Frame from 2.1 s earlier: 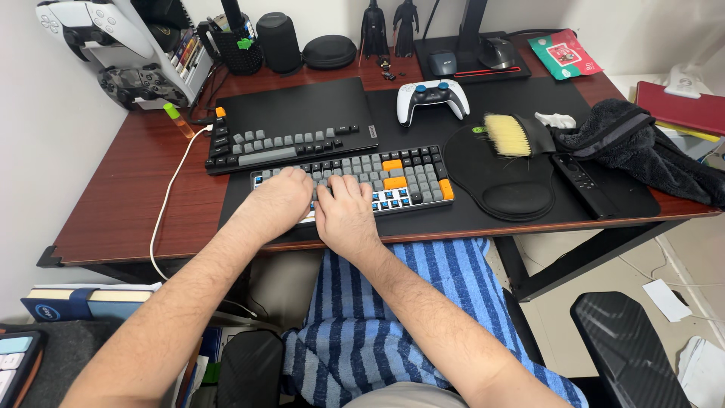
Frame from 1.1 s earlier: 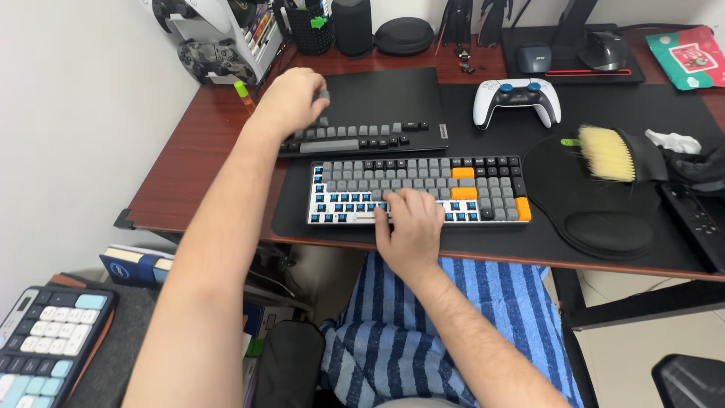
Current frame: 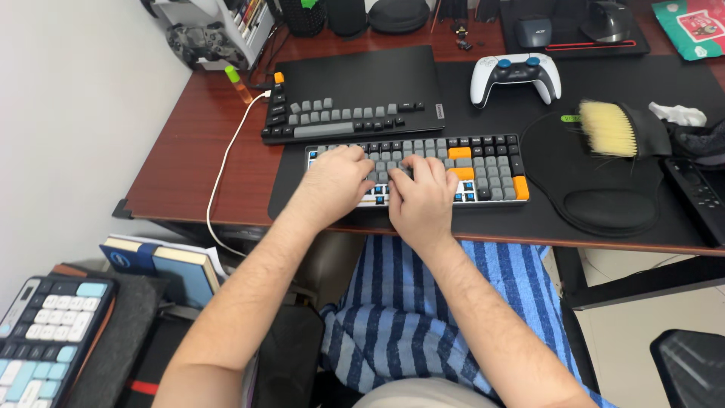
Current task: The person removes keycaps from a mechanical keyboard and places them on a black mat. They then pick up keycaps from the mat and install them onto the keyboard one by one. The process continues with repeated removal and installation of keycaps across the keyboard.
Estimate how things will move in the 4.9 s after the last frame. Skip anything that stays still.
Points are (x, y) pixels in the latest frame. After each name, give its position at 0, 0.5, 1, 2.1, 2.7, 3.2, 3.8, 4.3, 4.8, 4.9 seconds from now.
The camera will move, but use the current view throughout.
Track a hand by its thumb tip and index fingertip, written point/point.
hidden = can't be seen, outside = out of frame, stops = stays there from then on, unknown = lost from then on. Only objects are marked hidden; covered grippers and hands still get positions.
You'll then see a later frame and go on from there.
gray keycap: hidden hidden hidden (380, 179) (352, 110) hidden hidden (338, 101) stops
left hand: (373, 185)/(369, 169) (366, 183)/(371, 174) (364, 184)/(368, 174) (385, 182)/(385, 172) (352, 124)/(350, 113) (338, 101)/(335, 91) (349, 101)/(346, 86) (382, 183)/(377, 171) (374, 180)/(377, 172) (375, 179)/(378, 171)
right hand: (393, 185)/(391, 173) (393, 186)/(392, 171) (390, 190)/(391, 173) (395, 166)/(384, 182) (395, 161)/(393, 167) (392, 178)/(399, 173) (400, 177)/(401, 173) (402, 187)/(398, 170) stops

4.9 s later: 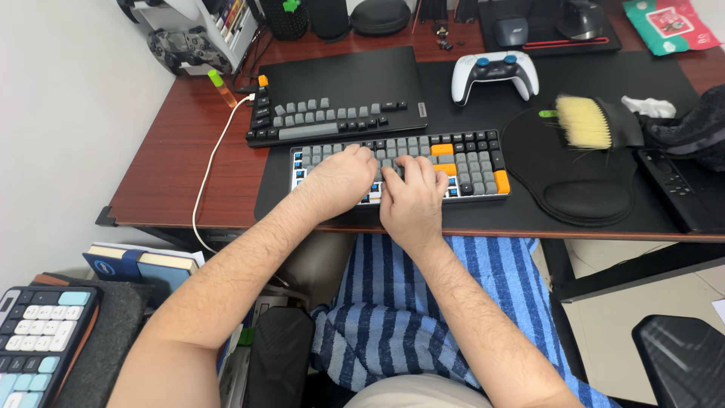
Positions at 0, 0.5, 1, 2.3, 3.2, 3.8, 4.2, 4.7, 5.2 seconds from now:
gray keycap: hidden hidden (379, 161) hidden (336, 102) stops
gray keycap: hidden hidden hidden hidden hidden hidden hidden (389, 148) (374, 131)
left hand: (363, 179)/(365, 170) (368, 181)/(366, 170) (386, 173)/(385, 154) (343, 88)/(338, 77) (371, 181)/(371, 179) (375, 184)/(377, 174) (384, 181)/(381, 167) (383, 146)/(383, 131) (348, 101)/(345, 91)
right hand: (385, 186)/(385, 170) (382, 187)/(385, 169) (388, 160)/(381, 172) (389, 177)/(394, 172) (402, 183)/(397, 172) (402, 186)/(396, 171) (398, 174)/(399, 170) (404, 155)/(401, 154) (400, 176)/(409, 161)

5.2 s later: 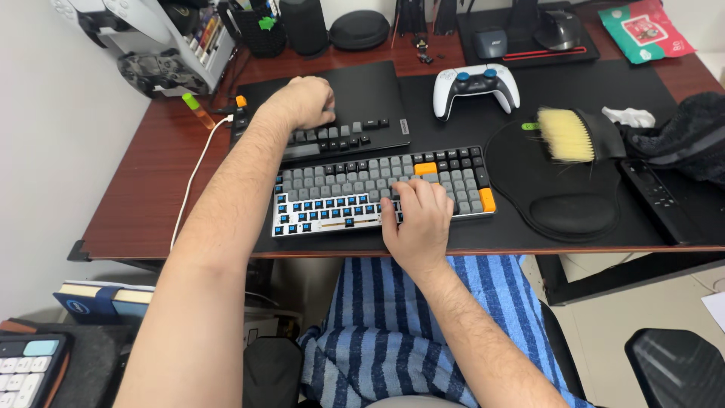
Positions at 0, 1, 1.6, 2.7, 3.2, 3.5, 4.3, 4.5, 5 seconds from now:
gray keycap: (356, 155) (326, 122) stops
gray keycap: hidden hidden hidden (383, 180) (331, 96) (341, 114) stops
left hand: (330, 120)/(326, 109) (377, 207)/(371, 199) (367, 205)/(371, 195) (383, 190)/(379, 177) (335, 101)/(332, 93) (339, 118)/(338, 111) (370, 162)/(365, 149) (386, 202)/(379, 191) (377, 206)/(380, 198)
right hand: (385, 201)/(394, 185) (396, 210)/(387, 194) (396, 214)/(382, 196) (387, 179)/(390, 185) (386, 122)/(392, 118) (421, 152)/(427, 145) (407, 187)/(407, 185) (398, 195)/(396, 191) (399, 204)/(397, 201)

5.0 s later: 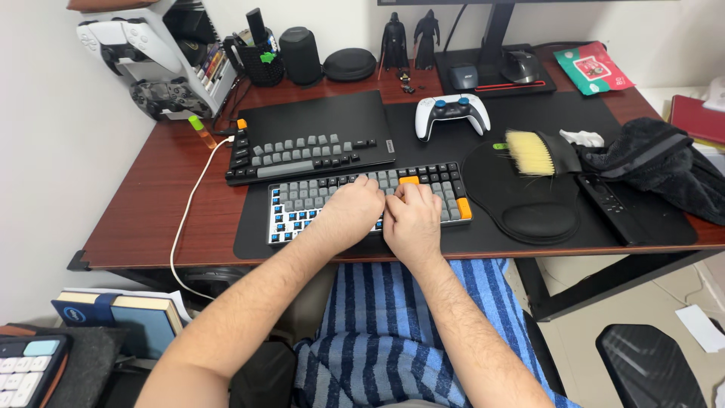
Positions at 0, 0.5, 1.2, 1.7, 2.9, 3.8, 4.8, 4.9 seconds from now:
gray keycap: hidden hidden (381, 188) (346, 127) (345, 133) stops
gray keycap: hidden hidden hidden hidden hidden hidden (367, 135) (355, 110)
left hand: (369, 210)/(372, 203) (372, 211)/(371, 203) (381, 202)/(379, 187) (350, 135)/(343, 129) (373, 171)/(366, 162) (381, 206)/(383, 200) (367, 135)/(363, 127) (359, 120)/(355, 113)
right hand: (388, 207)/(387, 204) (388, 210)/(387, 208) (383, 189)/(381, 192) (396, 187)/(400, 185) (412, 200)/(408, 194) (400, 205)/(399, 195) (383, 151)/(389, 143) (395, 158)/(403, 145)

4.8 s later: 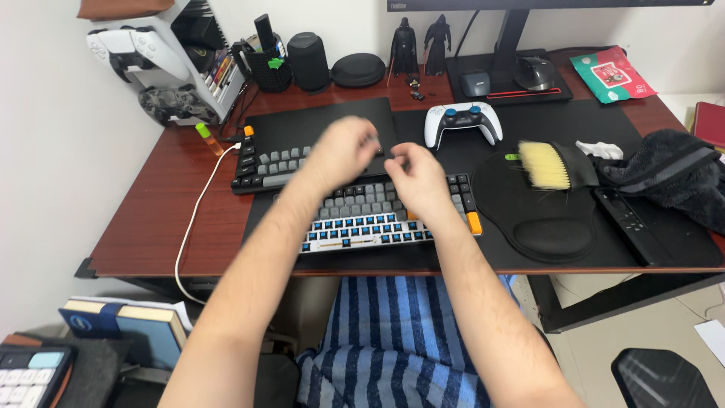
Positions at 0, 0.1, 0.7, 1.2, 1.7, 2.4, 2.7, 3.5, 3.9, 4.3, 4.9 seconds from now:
gray keycap: (374, 145) (362, 118) (366, 137) (360, 140) stops
gray keycap: hidden hidden hidden hidden hidden hidden hidden hidden hidden (403, 183) (371, 129)
left hand: (373, 146)/(369, 137) (366, 129)/(362, 121) (366, 142)/(361, 137) (400, 213)/(393, 200) (393, 220)/(397, 214) (393, 219)/(397, 209) (395, 217)/(399, 209) (397, 218)/(399, 212) (402, 215)/(400, 210) (406, 194)/(405, 182) (371, 133)/(367, 126)
right hand: (391, 163)/(397, 154) (403, 170)/(411, 157) (418, 198)/(425, 188) (419, 208)/(414, 202) (420, 212)/(413, 207) (420, 209)/(415, 207) (420, 209)/(416, 208) (415, 210)/(414, 205) (415, 207)/(414, 204) (405, 177)/(401, 183) (434, 202)/(436, 202)

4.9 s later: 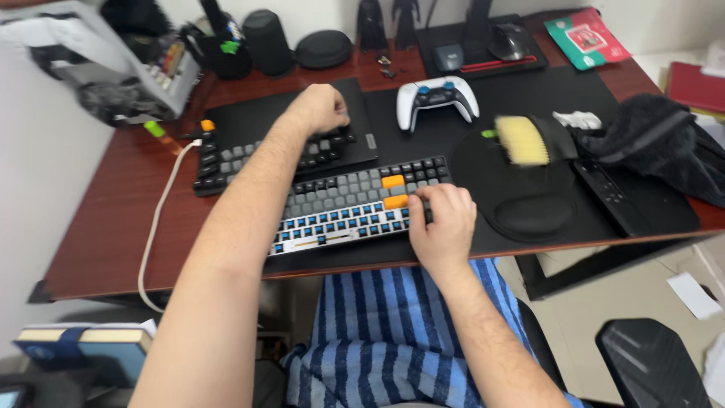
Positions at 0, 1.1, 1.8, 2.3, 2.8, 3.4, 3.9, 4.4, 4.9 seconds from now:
wide orange keycap: (395, 202) hidden hidden hidden hidden hidden (400, 173) (381, 146) (366, 117)
left hand: (344, 124)/(340, 116) (397, 209)/(392, 199) (390, 211)/(389, 202) (391, 215)/(389, 201) (390, 215)/(387, 204) (394, 213)/(390, 204) (394, 183)/(389, 173) (378, 154)/(373, 144) (359, 125)/(358, 115)
right hand: (413, 197)/(416, 197) (405, 209)/(402, 203) (406, 209)/(406, 202) (406, 208)/(407, 203) (404, 208)/(407, 200) (403, 206)/(407, 198) (406, 176)/(407, 168) (405, 158)/(408, 139) (433, 199)/(445, 189)

